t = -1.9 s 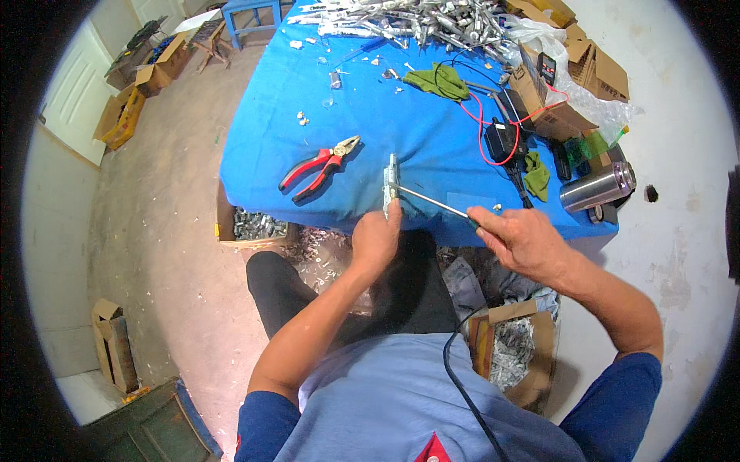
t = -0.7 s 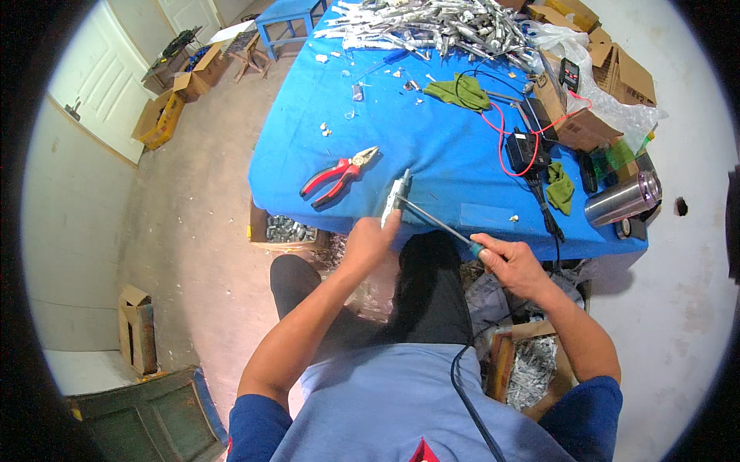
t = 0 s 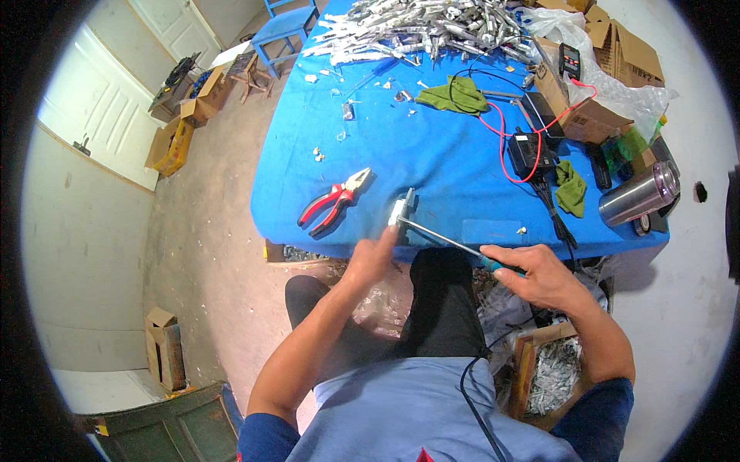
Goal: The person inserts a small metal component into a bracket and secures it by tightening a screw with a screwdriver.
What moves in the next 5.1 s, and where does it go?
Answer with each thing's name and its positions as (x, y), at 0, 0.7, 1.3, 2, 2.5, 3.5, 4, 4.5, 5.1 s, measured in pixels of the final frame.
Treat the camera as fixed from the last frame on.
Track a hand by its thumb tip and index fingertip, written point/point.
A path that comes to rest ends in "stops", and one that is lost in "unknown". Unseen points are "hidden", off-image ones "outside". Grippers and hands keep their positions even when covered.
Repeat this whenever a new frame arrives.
teal-handled screwdriver: (467, 249) (460, 253) (463, 248) (456, 250) (456, 260) (456, 249) (452, 254) (453, 246) (447, 246)
left hand: (392, 227)/(387, 264) (398, 229)/(391, 266) (395, 223)/(397, 260) (395, 216)/(390, 252) (396, 221)/(386, 256) (398, 221)/(399, 256) (394, 220)/(390, 255) (394, 214)/(390, 251) (395, 213)/(400, 250)
right hand: (499, 277)/(486, 249) (489, 283)/(477, 254) (485, 267)/(473, 251) (477, 273)/(466, 245) (484, 282)/(473, 260) (481, 276)/(475, 251) (478, 279)/(471, 256) (481, 265)/(471, 249) (470, 277)/(464, 251)

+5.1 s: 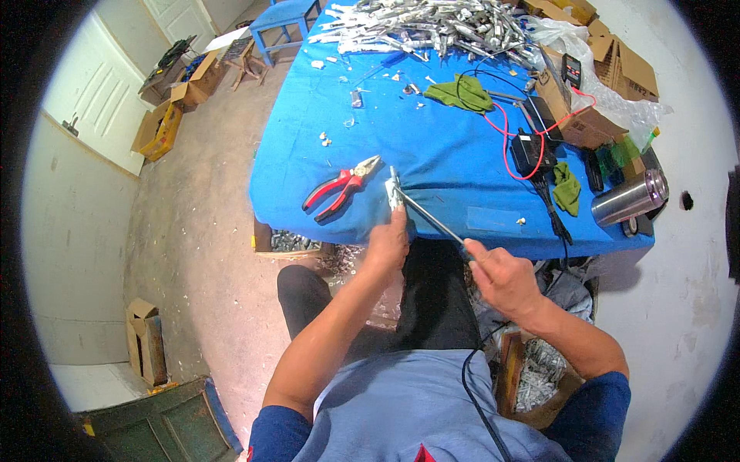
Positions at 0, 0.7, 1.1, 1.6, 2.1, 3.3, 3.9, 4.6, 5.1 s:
teal-handled screwdriver: (453, 237) (467, 227) (471, 233) (471, 232) (471, 236) (460, 228) (459, 228) (460, 211) (466, 195)
left hand: (401, 202)/(404, 239) (403, 219)/(399, 258) (407, 221)/(403, 252) (407, 218)/(403, 253) (408, 220)/(402, 255) (403, 208)/(410, 251) (394, 214)/(396, 248) (398, 215)/(398, 253) (400, 217)/(401, 250)
right hand: (475, 268)/(470, 242) (498, 233)/(482, 228) (503, 247)/(489, 236) (503, 245)/(489, 235) (503, 251)/(489, 240) (484, 250)/(475, 229) (482, 249)/(474, 230) (482, 227)/(480, 212) (490, 194)/(487, 199)

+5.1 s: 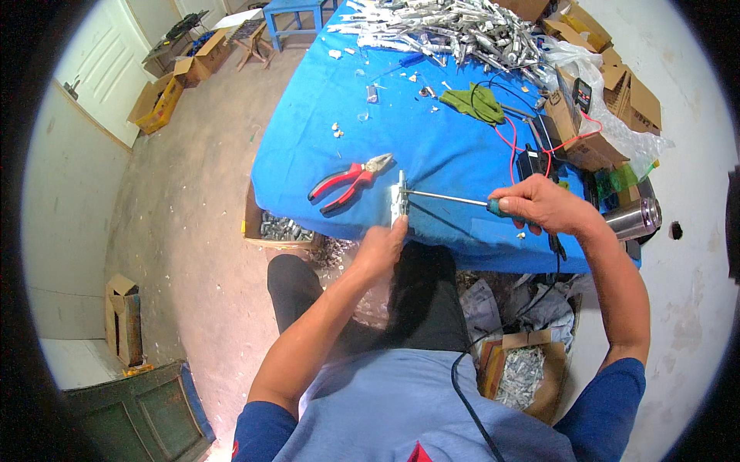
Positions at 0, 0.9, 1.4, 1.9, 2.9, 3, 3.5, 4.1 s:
teal-handled screwdriver: (476, 202) (447, 215) (459, 190) (465, 234) (459, 291) (459, 291) (506, 303) (579, 390)
slim white and silver metal assembly: (400, 202) (389, 203) (403, 211) (430, 291) (436, 360) (435, 360) (410, 336) (418, 346)
left hand: (405, 217)/(401, 250) (392, 218)/(382, 252) (404, 227)/(396, 258) (433, 302)/(418, 331) (438, 329)/(441, 349) (436, 328)/(440, 348) (405, 305)/(423, 320) (420, 309)/(419, 341)
right hand: (501, 205)/(495, 209) (473, 220)/(461, 215) (456, 223)/(460, 219) (442, 270)/(447, 259) (447, 328)/(444, 329) (447, 327)/(444, 327) (475, 331)/(476, 324) (562, 391)/(565, 395)

